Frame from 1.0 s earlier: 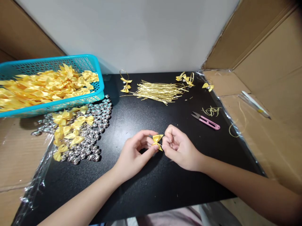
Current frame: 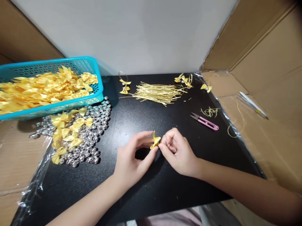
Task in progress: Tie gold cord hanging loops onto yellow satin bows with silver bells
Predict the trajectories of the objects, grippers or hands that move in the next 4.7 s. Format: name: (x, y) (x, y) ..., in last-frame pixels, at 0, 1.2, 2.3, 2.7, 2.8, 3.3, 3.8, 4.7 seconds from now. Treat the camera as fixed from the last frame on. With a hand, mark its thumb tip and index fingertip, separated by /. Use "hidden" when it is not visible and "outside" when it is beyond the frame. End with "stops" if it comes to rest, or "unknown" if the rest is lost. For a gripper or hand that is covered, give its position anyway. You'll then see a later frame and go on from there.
yellow satin bow: (155, 141) (160, 161) (150, 150) (152, 145) (152, 145) (151, 145) (153, 145) (153, 149)
gold cord piece: hidden (173, 131) (172, 143) (172, 147) (172, 148) (159, 144) (160, 143) (158, 149)
left hand: (154, 149)/(154, 138) (162, 172)/(157, 169) (144, 149)/(149, 154) (154, 149)/(158, 144) (156, 150)/(157, 140) (157, 153)/(156, 138) (155, 149)/(156, 140) (155, 157)/(154, 144)
right hand: (161, 146)/(168, 146) (164, 153)/(162, 158) (163, 139)/(166, 142) (162, 139)/(164, 139) (162, 140)/(164, 140) (161, 147)/(162, 148) (161, 146)/(162, 148) (158, 153)/(160, 151)

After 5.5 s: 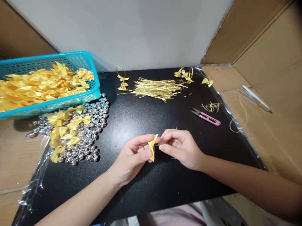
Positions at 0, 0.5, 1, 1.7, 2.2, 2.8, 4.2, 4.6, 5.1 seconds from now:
yellow satin bow: (152, 146) (152, 146) (152, 146) (152, 146) (152, 147) (153, 148) (157, 147) (156, 146) (139, 130)
gold cord piece: (158, 144) (158, 145) (157, 145) (157, 145) (157, 146) (157, 147) hidden hidden (151, 135)
left hand: (154, 152)/(152, 138) (154, 154)/(151, 139) (154, 154)/(151, 140) (154, 154)/(151, 140) (154, 154)/(151, 140) (155, 156)/(152, 142) (159, 154)/(160, 142) (159, 152)/(158, 140) (142, 132)/(139, 121)
right hand: (157, 150)/(162, 149) (158, 150)/(162, 149) (158, 150)/(161, 149) (158, 150)/(162, 149) (157, 152)/(161, 149) (156, 153)/(160, 150) (155, 151)/(158, 146) (154, 151)/(157, 151) (161, 133)/(161, 143)

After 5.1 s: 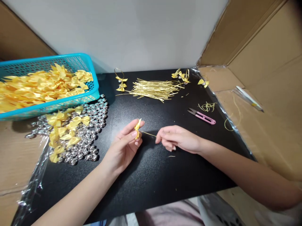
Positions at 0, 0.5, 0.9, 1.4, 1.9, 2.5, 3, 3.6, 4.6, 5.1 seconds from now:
yellow satin bow: (138, 129) (140, 137) (139, 135) (130, 130) (127, 127) (145, 132) (159, 138) (157, 136) (158, 138) (154, 135)
gold cord piece: (149, 134) (159, 131) (158, 134) (153, 133) (152, 132) (161, 136) (162, 136) (162, 137) (166, 132) (168, 129)
left hand: (140, 131)/(137, 121) (142, 142)/(142, 132) (137, 142)/(135, 135) (129, 135)/(126, 133) (128, 132)/(125, 130) (143, 136)/(141, 129) (164, 146)/(160, 134) (160, 138)/(157, 129) (162, 138)/(159, 139) (159, 135)/(156, 138)
right hand: (159, 132)/(159, 142) (175, 128)/(174, 133) (173, 133)/(173, 136) (173, 134)/(172, 137) (174, 134)/(175, 138) (177, 129)/(176, 129) (160, 140)/(160, 142) (162, 136)/(163, 140) (163, 137)/(160, 142) (194, 114)/(198, 114)

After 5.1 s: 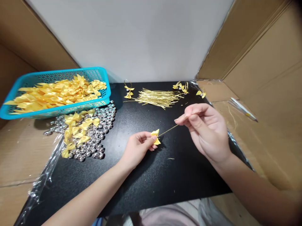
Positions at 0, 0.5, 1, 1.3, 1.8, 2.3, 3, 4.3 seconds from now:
yellow satin bow: (156, 137) (157, 138) (156, 143) (153, 139) (150, 133) (158, 146) (160, 149) (162, 151)
gold cord piece: (168, 131) (171, 131) (167, 135) (170, 134) (164, 146) (172, 153) stops
pink thread snips: (201, 123) (201, 123) (201, 123) (201, 123) (201, 123) (198, 122) (174, 147) (177, 134)
left hand: (160, 137)/(157, 140) (160, 139)/(157, 140) (157, 145)/(157, 147) (154, 136)/(154, 141) (144, 134)/(150, 135) (152, 149)/(159, 147) (155, 151)/(161, 147) (157, 152)/(164, 146)
right hand: (188, 116)/(191, 116) (188, 115)/(191, 115) (180, 126)/(183, 127) (185, 123)/(188, 122) (185, 158)/(178, 163) (197, 123)/(197, 122) (173, 147)/(170, 151) (177, 135)/(175, 136)

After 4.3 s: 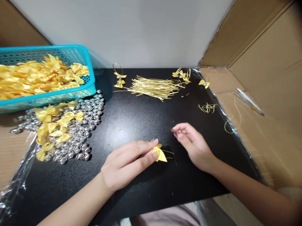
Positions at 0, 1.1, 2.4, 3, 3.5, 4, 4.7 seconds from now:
yellow satin bow: (159, 153) (158, 161) (158, 162) (143, 133) (142, 131) stops
gold cord piece: (171, 153) hidden hidden (165, 150) (163, 152) (152, 144) (165, 132)
pink thread snips: (176, 131) (178, 149) (177, 151) (194, 113) stops
left hand: (153, 154)/(161, 147) (157, 159)/(156, 170) (157, 160)/(157, 172) (148, 137)/(142, 136) (145, 132)/(139, 130) (144, 132)/(139, 130) (144, 128)/(140, 132)
right hand: (177, 132)/(174, 133) (178, 153)/(172, 150) (178, 154)/(172, 152) (190, 115)/(190, 114) (188, 114)/(186, 113) (167, 144)/(158, 147) (188, 134)/(186, 138)

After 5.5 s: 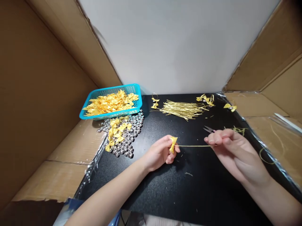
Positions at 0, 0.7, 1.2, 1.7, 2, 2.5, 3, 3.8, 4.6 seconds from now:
gold cord piece: (193, 146) (182, 154) (184, 153) (185, 152) (187, 151) (187, 151) hidden hidden hidden
small silver bell: hidden hidden (136, 133) (182, 139) (185, 144) (184, 145) (188, 150) stops
left hand: (176, 141)/(172, 144) (154, 135)/(155, 133) (142, 132)/(141, 135) (185, 141)/(184, 140) (187, 147)/(185, 143) (186, 150)/(184, 144) (188, 151)/(188, 149) (185, 150)/(186, 149) (186, 160)/(186, 160)
right hand: (222, 140)/(222, 141) (191, 156)/(193, 158) (191, 155)/(191, 156) (189, 150)/(187, 149) (188, 150)/(186, 151) (188, 151)/(185, 152) (187, 154)/(192, 149) (187, 154)/(184, 148) (189, 153)/(187, 150)

